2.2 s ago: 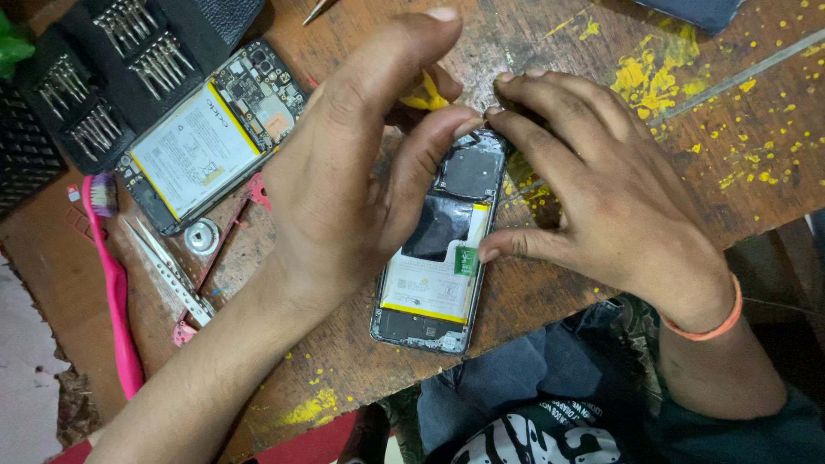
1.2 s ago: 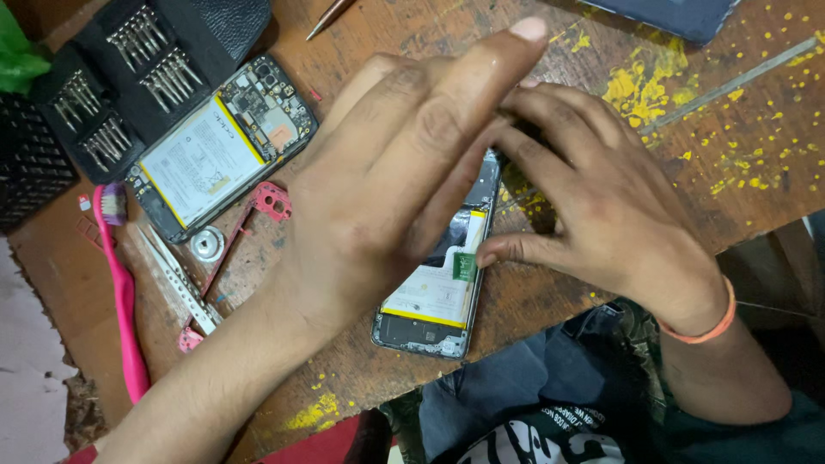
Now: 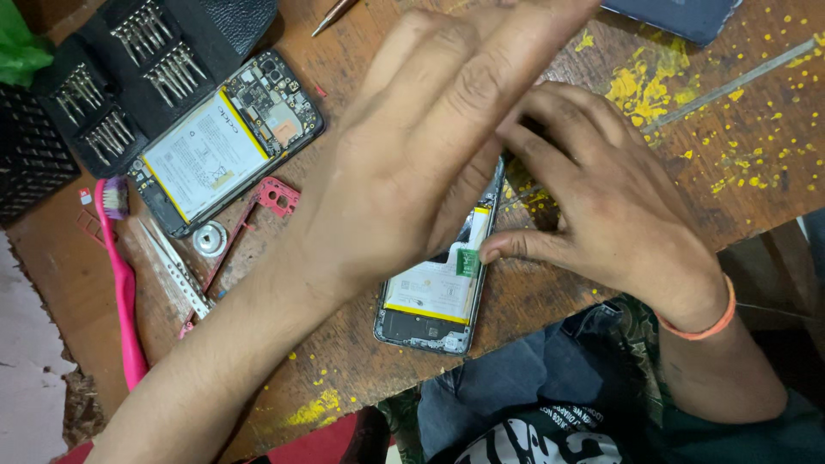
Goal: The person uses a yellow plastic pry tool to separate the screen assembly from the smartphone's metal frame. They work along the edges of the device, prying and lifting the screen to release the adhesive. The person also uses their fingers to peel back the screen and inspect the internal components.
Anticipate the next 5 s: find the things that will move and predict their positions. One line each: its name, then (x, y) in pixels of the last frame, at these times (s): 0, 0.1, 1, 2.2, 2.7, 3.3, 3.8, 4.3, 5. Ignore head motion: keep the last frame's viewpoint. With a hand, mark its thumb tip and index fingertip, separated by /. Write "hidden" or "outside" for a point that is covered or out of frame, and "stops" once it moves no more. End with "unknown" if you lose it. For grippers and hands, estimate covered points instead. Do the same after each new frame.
yellow screwdriver: hidden hidden (482, 96) hidden hidden (410, 48) (424, 64) (452, 68) hidden
left hand: (500, 153)/(495, 64) (503, 154)/(499, 65) (520, 129)/(518, 40) (514, 113)/(503, 30) (489, 110)/(468, 38) (421, 109)/(380, 21) (423, 121)/(390, 40) (471, 94)/(442, 17) (464, 84)/outside

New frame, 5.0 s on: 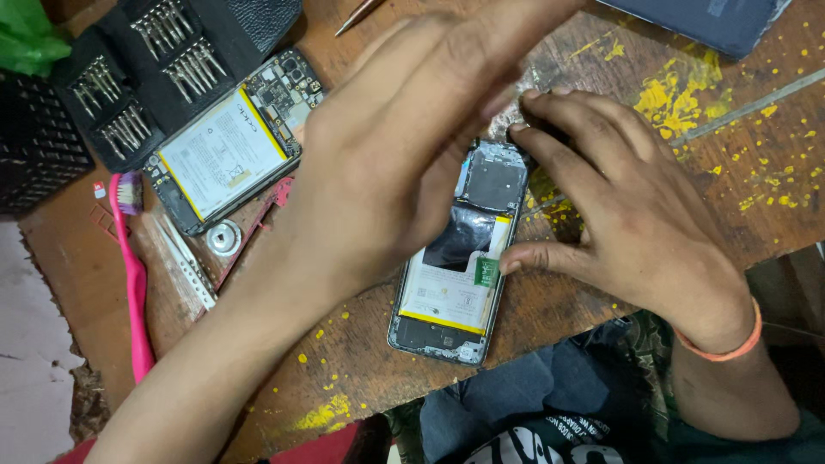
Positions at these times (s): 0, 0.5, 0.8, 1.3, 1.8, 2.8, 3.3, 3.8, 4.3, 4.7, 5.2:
yellow screwdriver: hidden hidden hidden hidden (481, 32) (301, 159) (405, 176) (428, 172) (432, 169) (440, 161) (449, 149)
left hand: (500, 97)/outside (504, 103)/(482, 8) (497, 109)/(492, 8) (490, 123)/outside (464, 96)/outside (328, 177)/(237, 106) (419, 207)/(354, 159) (435, 217)/(401, 160) (424, 230)/(416, 162) (447, 201)/(448, 140) (456, 168)/(447, 102)
right hand: (506, 270)/(525, 127) (505, 265)/(525, 128) (506, 271)/(525, 128) (507, 268)/(533, 129) (500, 265)/(531, 106) (505, 276)/(524, 126) stops

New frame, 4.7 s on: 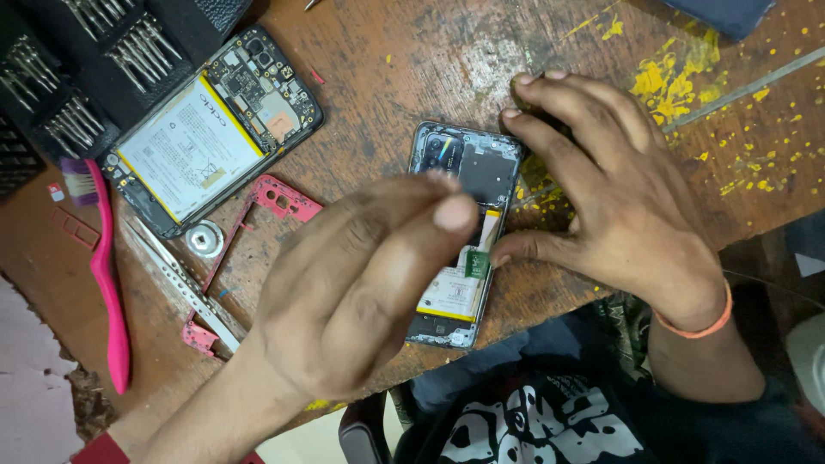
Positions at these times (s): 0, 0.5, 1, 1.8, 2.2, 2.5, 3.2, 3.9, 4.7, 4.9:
yellow screwdriver: (436, 191) (447, 179) (432, 164) (443, 178) (448, 186) (404, 164) (433, 210) hidden hidden (427, 193)
left hand: (446, 233)/(449, 185) (453, 192)/(446, 134) (460, 200)/(416, 121) (466, 207)/(491, 129) (420, 205)/(425, 133) (432, 177)/(408, 137) (481, 241)/(435, 158) (504, 234)/(486, 146) (439, 288)/(472, 191) (508, 258)/(525, 137)
right hand: (495, 264)/(518, 116) (499, 262)/(517, 116) (499, 265)/(516, 119) (489, 262)/(513, 117) (497, 265)/(512, 118) (497, 259)/(513, 118) (498, 255)/(508, 114) (434, 107)/(402, 84) (436, 113)/(406, 100) (435, 121)/(408, 106)

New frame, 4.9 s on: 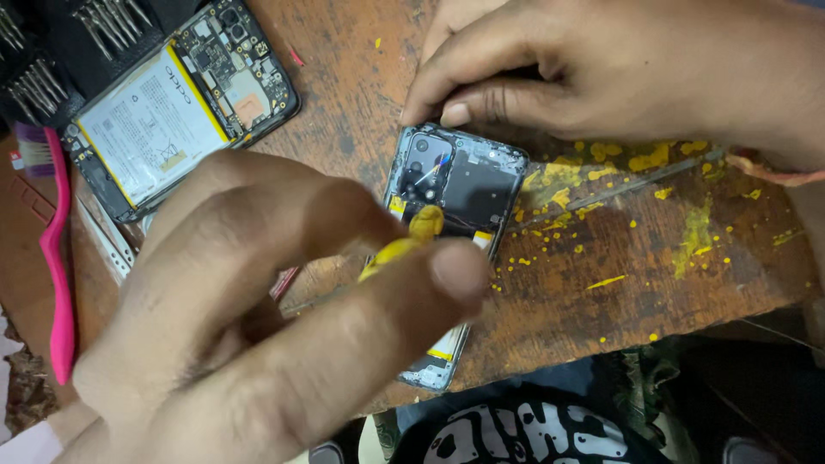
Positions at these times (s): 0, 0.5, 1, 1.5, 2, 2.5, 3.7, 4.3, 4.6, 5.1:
yellow screwdriver: (410, 238) (390, 246) (435, 219) (422, 208) (436, 220) (389, 207) (433, 234) (260, 270) (282, 312) (129, 122)
opened smartphone with green battery tab: (445, 255) (445, 255) (445, 255) (445, 255) (445, 255) (445, 255) (445, 255) (445, 255) (382, 271) (333, 270)
left hand: (503, 325)/(536, 184) (411, 321)/(414, 226) (449, 233)/(507, 186) (367, 242)/(338, 195) (428, 275)/(409, 188) (421, 239)/(382, 223) (475, 252)/(404, 216) (379, 216)/(301, 223) (303, 193)/(240, 215) (233, 148)/(186, 169)
right hand: (446, 134)/(418, 114) (460, 144)/(424, 137) (463, 161)/(430, 140) (468, 158)/(435, 131) (464, 159)/(436, 131) (467, 183)/(437, 149) (467, 180)/(445, 145) (479, 150)/(437, 115) (497, 174)/(458, 128) (470, 205)/(449, 124)

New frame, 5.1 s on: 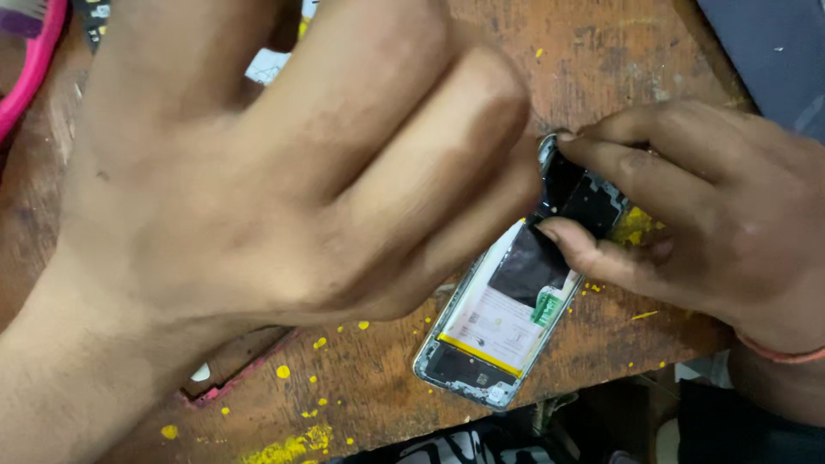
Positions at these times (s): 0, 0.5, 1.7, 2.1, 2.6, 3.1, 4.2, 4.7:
yellow screwdriver: (307, 19) (348, 86) (388, 110) (395, 106) (376, 94) (431, 55) (510, 66) (510, 66)
opened smartphone with green battery tab: (522, 271) (501, 263) (503, 259) (506, 258) (512, 240) (530, 244) (562, 247) (599, 259)
left hand: (395, 101)/(374, 108) (395, 104)/(377, 122) (390, 105)/(369, 121) (387, 96)/(366, 114) (403, 109)/(384, 129) (449, 159)/(479, 117) (570, 384)/(567, 261) (540, 356)/(582, 250)
right hand: (551, 232)/(575, 155) (531, 209)/(578, 157) (559, 176)/(572, 138) (563, 172)/(585, 150) (526, 190)/(572, 113) (618, 151)/(589, 116) (611, 170)/(579, 119) (653, 137)/(623, 106)

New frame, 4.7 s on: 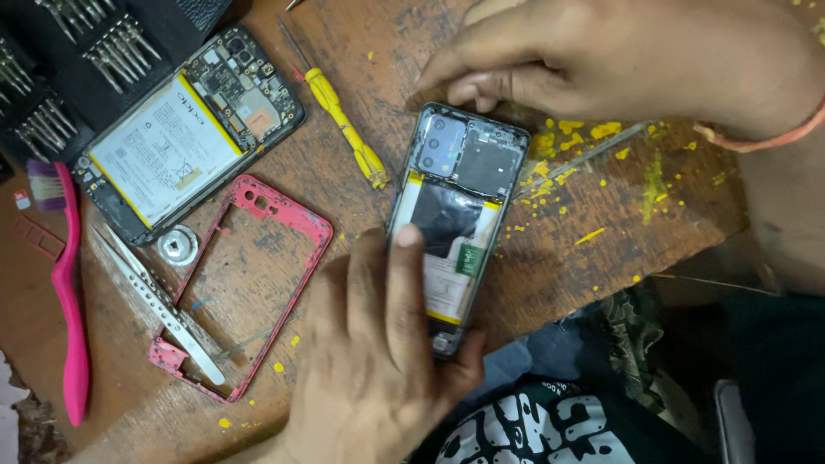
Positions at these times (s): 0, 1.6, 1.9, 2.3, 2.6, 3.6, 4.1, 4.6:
opened smartphone with green battery tab: (452, 226) hidden outside outside outside outside outside outside

